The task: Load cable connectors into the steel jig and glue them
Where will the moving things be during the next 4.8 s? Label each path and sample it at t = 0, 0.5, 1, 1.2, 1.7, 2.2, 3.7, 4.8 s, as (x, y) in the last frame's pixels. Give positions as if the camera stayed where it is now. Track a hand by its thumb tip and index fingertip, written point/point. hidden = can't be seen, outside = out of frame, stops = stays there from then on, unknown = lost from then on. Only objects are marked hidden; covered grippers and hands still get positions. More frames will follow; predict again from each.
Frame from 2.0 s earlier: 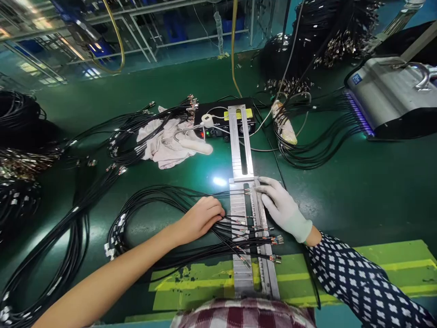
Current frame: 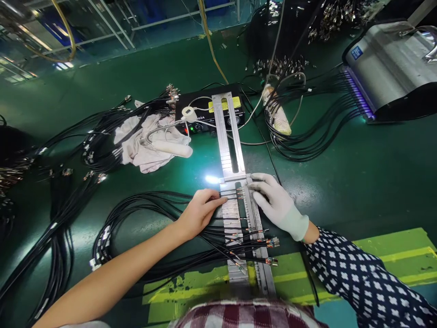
bundle of black cables with metal connectors: (152, 200) (150, 204) (148, 203) (147, 203) (149, 202) (146, 209) (145, 204) (145, 205)
left hand: (216, 205)/(229, 201) (219, 222)/(225, 217) (217, 208)/(227, 204) (216, 207)/(228, 204) (217, 208)/(228, 204) (211, 226)/(217, 216) (209, 212)/(225, 209) (220, 218)/(231, 213)
right hand: (256, 192)/(247, 189) (257, 197)/(247, 190) (256, 195)/(248, 189) (256, 194)/(248, 188) (256, 194)/(248, 188) (256, 205)/(248, 200) (261, 203)/(252, 202) (260, 206)/(247, 202)

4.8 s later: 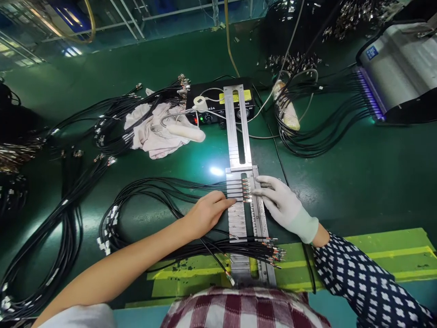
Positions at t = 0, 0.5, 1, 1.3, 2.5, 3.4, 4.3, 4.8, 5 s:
bundle of black cables with metal connectors: (156, 186) (157, 186) (141, 192) (143, 193) (147, 189) (148, 185) stops
left hand: (226, 205)/(236, 202) (223, 209)/(234, 201) (219, 229)/(218, 230) (230, 211)/(237, 208) (208, 225)/(211, 228) (215, 207)/(230, 202) (212, 225)/(222, 216) (213, 212)/(228, 207) (214, 211)/(229, 205)
right hand: (265, 197)/(252, 192) (264, 196)/(252, 193) (264, 201)/(256, 194) (266, 200)/(256, 194) (248, 183)/(249, 169) (264, 185)/(259, 179) (262, 195)/(252, 188) stops

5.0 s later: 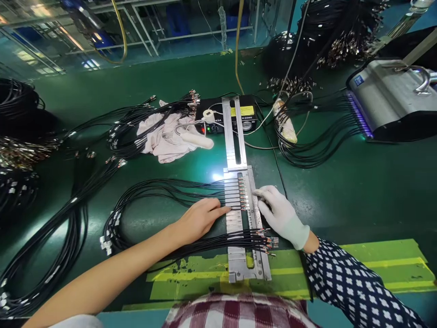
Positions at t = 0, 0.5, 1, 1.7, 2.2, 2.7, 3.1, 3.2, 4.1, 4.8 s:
bundle of black cables with metal connectors: (160, 187) (162, 186) (163, 187) (157, 189) (157, 189) (150, 181) (157, 175) (155, 176) (158, 176) (166, 172)
left hand: (217, 213)/(230, 209) (217, 212)/(229, 209) (214, 215)/(228, 211) (238, 164)/(233, 166) (224, 206)/(223, 197) (183, 241)/(176, 231) (167, 224)/(165, 232) (165, 227)/(163, 235) (225, 221)/(229, 219) (224, 211)/(232, 208)
right hand: (261, 201)/(253, 194) (261, 200)/(253, 194) (261, 200)/(253, 194) (257, 195)/(252, 189) (265, 193)/(256, 183) (261, 190)/(255, 185) (261, 190)/(255, 185) (260, 191)/(255, 186) (264, 198)/(258, 193) (262, 197)/(257, 192)

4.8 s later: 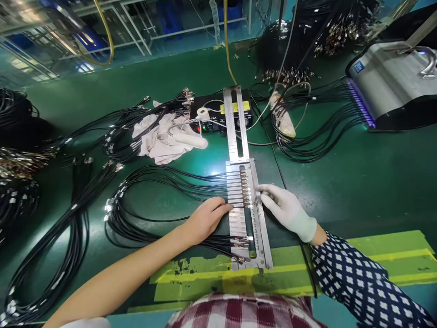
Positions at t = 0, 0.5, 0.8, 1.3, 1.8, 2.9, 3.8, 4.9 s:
left hand: (224, 211)/(232, 207) (222, 218)/(232, 212) (222, 236)/(219, 242) (216, 240)/(214, 242) (209, 228)/(213, 229) (234, 214)/(239, 214) (219, 249)/(220, 251) (231, 222)/(240, 219)
right hand: (262, 194)/(256, 190) (262, 197)/(257, 193) (263, 202)/(257, 197) (263, 202)/(257, 197) (263, 202)/(257, 197) (262, 202)/(257, 197) (264, 205)/(258, 201) (263, 205)/(257, 201)

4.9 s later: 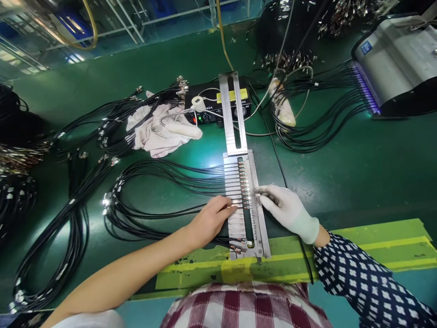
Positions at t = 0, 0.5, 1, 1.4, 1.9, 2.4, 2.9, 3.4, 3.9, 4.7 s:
left hand: (229, 213)/(238, 210) (224, 236)/(226, 233) (225, 217)/(235, 212) (226, 218)/(238, 214) (221, 220)/(234, 212) (210, 234)/(215, 235) (227, 221)/(230, 222) (227, 222)/(232, 221) (216, 224)/(231, 218) (228, 228)/(238, 224)

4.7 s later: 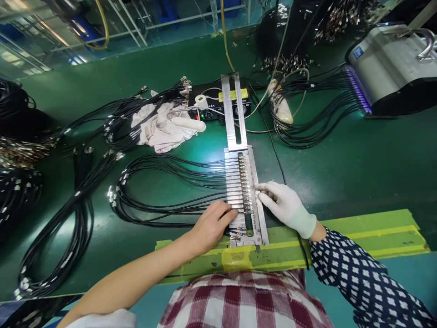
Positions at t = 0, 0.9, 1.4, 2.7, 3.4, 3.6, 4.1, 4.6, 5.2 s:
left hand: (229, 217)/(239, 213) (221, 220)/(238, 214) (217, 232)/(220, 235) (217, 225)/(231, 218) (212, 236)/(215, 236) (212, 236)/(217, 235) (218, 230)/(232, 224) (223, 228)/(237, 223) (215, 230)/(231, 224)
right hand: (261, 193)/(256, 189) (260, 191)/(255, 188) (262, 198)/(257, 194) (261, 203)/(257, 199) stops

